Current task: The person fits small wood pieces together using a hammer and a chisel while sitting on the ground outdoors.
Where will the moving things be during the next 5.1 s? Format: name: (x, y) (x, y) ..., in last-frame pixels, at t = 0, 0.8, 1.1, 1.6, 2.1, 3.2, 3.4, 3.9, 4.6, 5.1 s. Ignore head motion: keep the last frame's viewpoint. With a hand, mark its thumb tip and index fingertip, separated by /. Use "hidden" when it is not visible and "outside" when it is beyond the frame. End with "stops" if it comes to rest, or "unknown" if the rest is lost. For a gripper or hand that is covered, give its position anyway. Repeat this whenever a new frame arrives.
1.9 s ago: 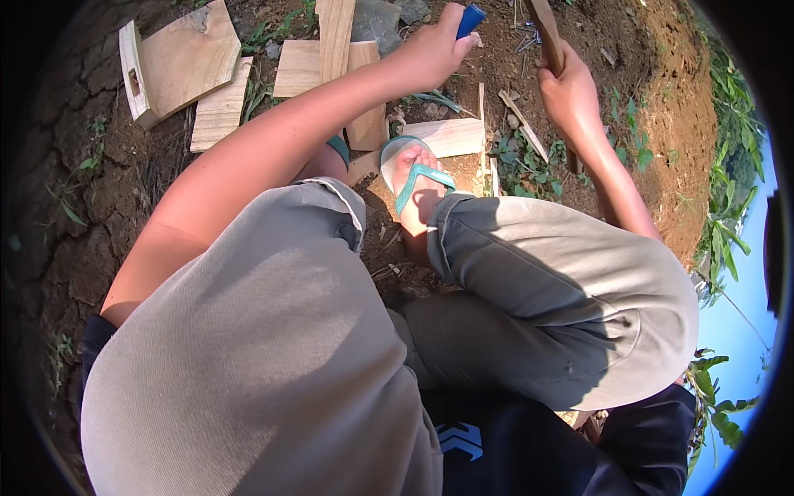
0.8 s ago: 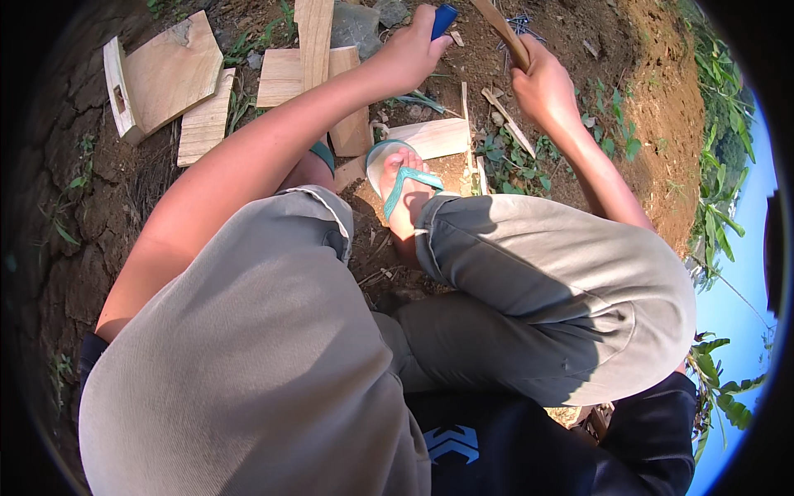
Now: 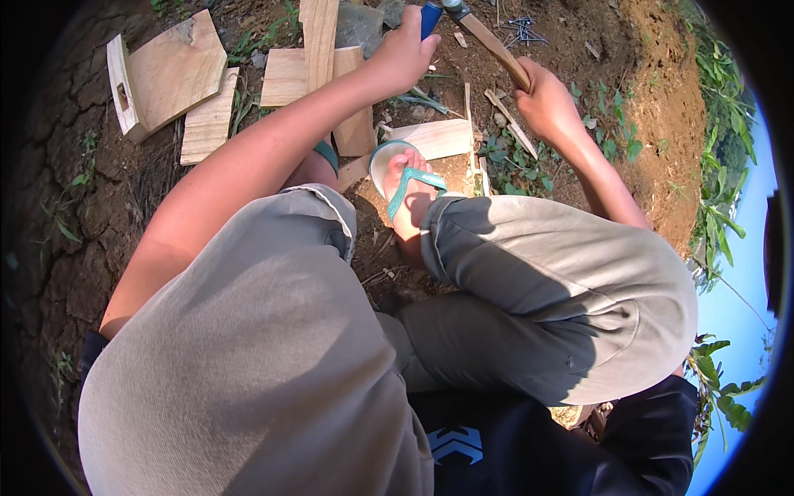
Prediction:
blue-handled chisel: (428, 24) (415, 8) (416, 15) (446, 40) (443, 32) (440, 35) (434, 32) (444, 36) (429, 42) (433, 47)
wooden-handled claw hammer: (512, 68) (618, 29) (584, 42) (574, 44) (578, 45) (547, 65) (547, 63) (545, 61) (531, 58) (543, 54)
left hand: (436, 37)/(418, 19) (428, 8)/outside (425, 21)/(403, 3) (452, 50)/(442, 24) (449, 44)/(437, 18) (452, 47)/(434, 24) (446, 44)/(428, 24) (454, 51)/(438, 27) (446, 52)/(428, 30) (453, 61)/(436, 37)
right hand: (521, 89)/(515, 77) (604, 51)/(616, 51) (569, 59)/(571, 48) (559, 56)/(556, 41) (562, 58)/(570, 53) (537, 84)/(535, 68) (542, 78)/(541, 64) (534, 76)/(535, 63) (520, 72)/(525, 65) (526, 64)/(534, 64)

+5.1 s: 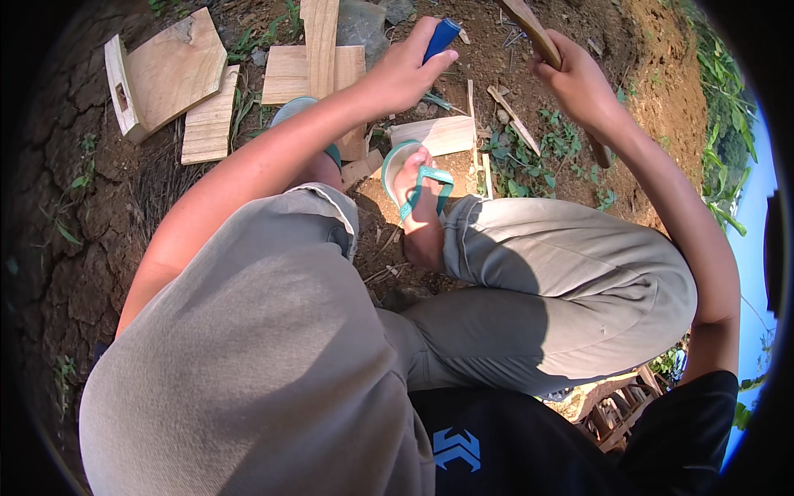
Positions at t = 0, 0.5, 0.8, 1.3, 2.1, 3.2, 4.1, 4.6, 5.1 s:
blue-handled chisel: (438, 43) (447, 50) (432, 38) (434, 71) (198, 6) (226, 11) (229, 11) (259, 12) (284, 2)
wooden-handled claw hammer: (548, 52) (546, 56) (543, 63) (545, 50) (406, 57) (385, 50) (440, 26) (401, 44) (402, 45)
short thick wood block: (351, 102) (351, 102) (351, 102) (351, 102) (351, 102) (358, 97) (388, 57) (366, 79) (363, 86)
left hand: (458, 58)/(441, 33) (464, 66)/(450, 39) (448, 51)/(431, 26) (448, 83)/(438, 58) outside outside outside outside outside
right hand: (532, 62)/(540, 62) (534, 70)/(536, 64) (535, 81)/(534, 71) (537, 63)/(540, 57) (374, 104)/(405, 73) (350, 95)/(382, 67) (397, 51)/(424, 34) (371, 67)/(386, 50) (370, 73)/(396, 59)

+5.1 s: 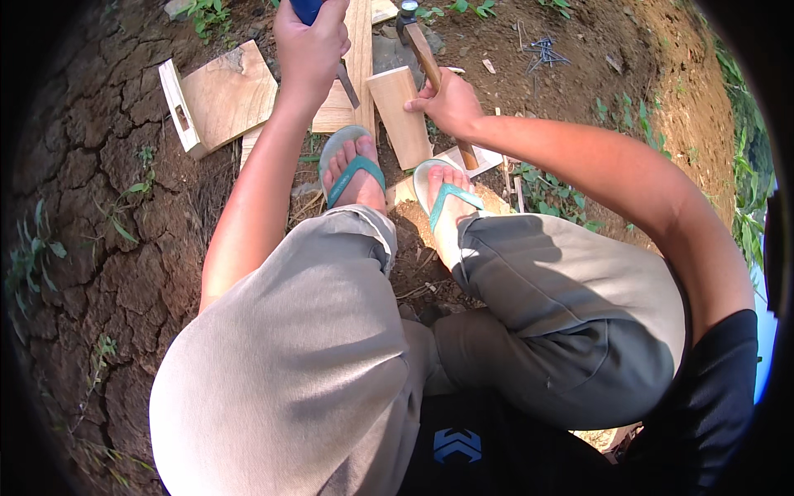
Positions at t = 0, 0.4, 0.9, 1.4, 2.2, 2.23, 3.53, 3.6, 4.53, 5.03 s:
blue-handled chisel: (328, 46) (326, 36) (301, 69) (315, 59) (274, 86) (273, 86) (276, 86) stops
wooden-handled claw hammer: (434, 77) (448, 77) (444, 76) (444, 82) (413, 80) (413, 81) (512, 104) stops
short thick wood block: (401, 118) (407, 115) (406, 113) (398, 122) (383, 126) (382, 125) (392, 124) stops
long narrow wood plank: (359, 56) (359, 56) (354, 49) (347, 49) (303, 56) (302, 56) (305, 54) stops
flat gray stone: (392, 56) (392, 56) (392, 56) (392, 56) (392, 56) (392, 56) (383, 72) (383, 69) (396, 69) (395, 69)
left hand: outside outside (350, 46)/(326, 35) (366, 48)/(340, 49) (310, 51)/(290, 63) (310, 51)/(290, 64) (311, 52)/(294, 65) (311, 51)/(293, 65) (311, 56)/(293, 68) (315, 51)/(298, 63)
right hand: (408, 104)/(430, 91) (409, 103)/(435, 87) (390, 99)/(428, 87) (394, 108)/(429, 95) (383, 119)/(397, 99) (384, 116)/(397, 97) (371, 95)/(391, 40) (373, 95)/(393, 40) (431, 87)/(367, 40) (437, 75)/(364, 43)

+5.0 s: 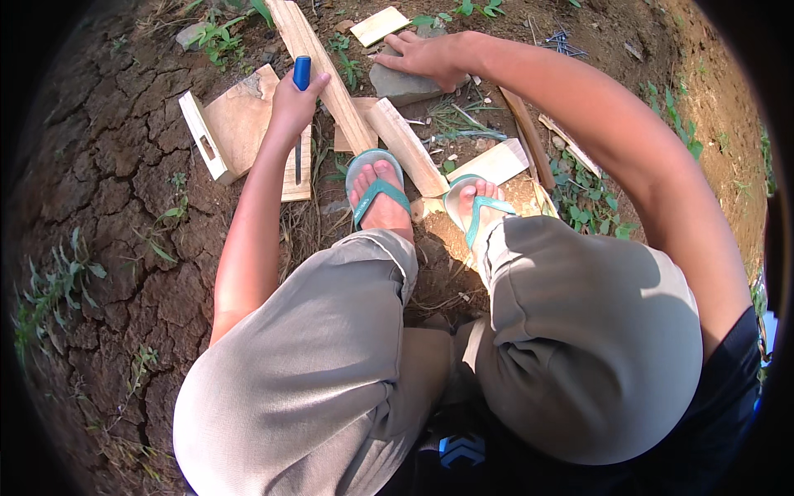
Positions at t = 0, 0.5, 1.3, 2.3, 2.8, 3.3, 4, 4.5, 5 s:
blue-handled chisel: (299, 109) (300, 110) (304, 108) (324, 89) (388, 48) (430, 50) (435, 67) (447, 63) (434, 62)
wooden-handled claw hammer: (521, 118) (521, 118) (521, 118) (521, 118) (527, 122) (531, 119) (542, 96) (541, 110) (532, 109)
short thick wood block: (408, 148) (405, 145) (425, 129) (417, 135) stops
long narrow wood plank: (321, 74) (320, 74) (327, 72) (357, 70) (370, 66) (370, 66) (370, 66) (370, 66) (356, 74)
flat gray stone: (413, 79) (433, 78) stops
left hand: (328, 72)/(313, 85) (329, 73)/(314, 86) (332, 72)/(316, 87) (359, 63)/(338, 73) outside outside (457, 31)/(448, 41) outside/(444, 1) (348, 49)/(321, 48)
right hand: (454, 83)/(376, 58) (404, 150)/(415, 121) (431, 135)/(428, 116) (429, 123)/(441, 109) (516, 129)/(534, 112) (516, 122)/(526, 110) (493, 79)/(500, 71) (433, 35)/(441, 8) (429, 44)/(444, 13)

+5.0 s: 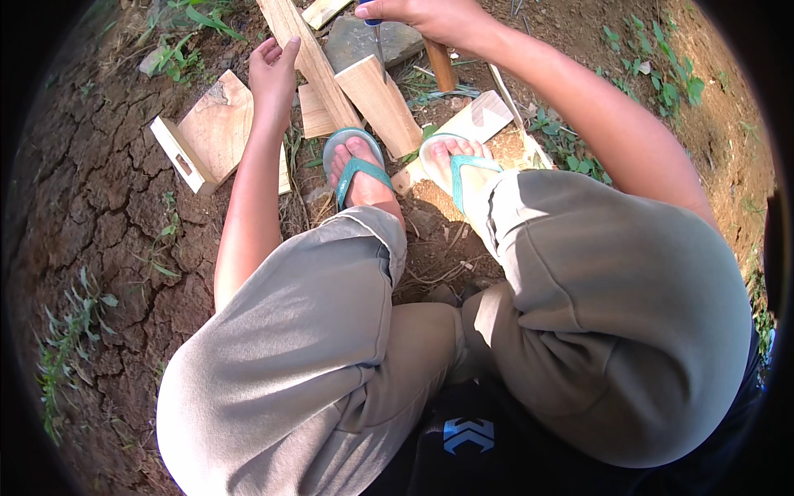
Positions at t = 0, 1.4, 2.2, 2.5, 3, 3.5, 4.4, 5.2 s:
blue-handled chisel: (375, 27) (381, 32) (394, 36) (403, 42) (403, 62) (410, 54) outside outside
wooden-handled claw hammer: (434, 43) (442, 40) (440, 53) (448, 59) (459, 55) (503, 38) hidden outside
left hand: (296, 36)/(274, 41) (294, 24)/(284, 17) outside outside outside outside outside (382, 2)/outside
right hand: (362, 11)/outside outside outside outside outside outside/(467, 1) unknown

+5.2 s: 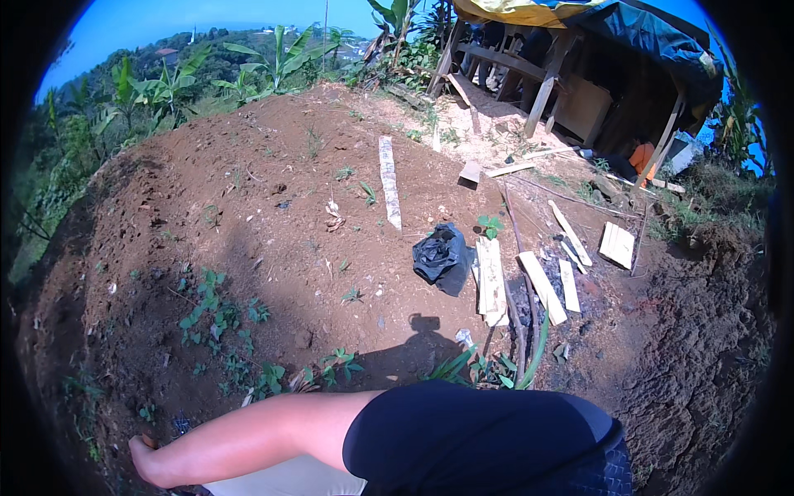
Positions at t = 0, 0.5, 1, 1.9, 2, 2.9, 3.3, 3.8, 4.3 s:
blue-handled chisel: outside (194, 494) (193, 481) (184, 488) (182, 488) (180, 475) (180, 469) stops
wooden-handled claw hammer: (146, 444) (162, 438) (165, 440) (146, 448) (148, 448) (156, 443) (154, 439) (164, 433) (163, 432)
left hand: (199, 493)/(183, 487) (198, 488)/(181, 482) (198, 481)/(188, 480) (187, 483)/(186, 485) (185, 485)/(184, 485) (180, 475)/(180, 473) (184, 467)/(181, 464) stops
right hand: (170, 461)/(159, 447) (190, 469)/(182, 458) (182, 448)/(169, 436) (155, 454)/(145, 436) (156, 456)/(147, 437) (165, 454)/(165, 439) (164, 450)/(164, 436) (177, 443)/(172, 436) (174, 441)/(170, 433)

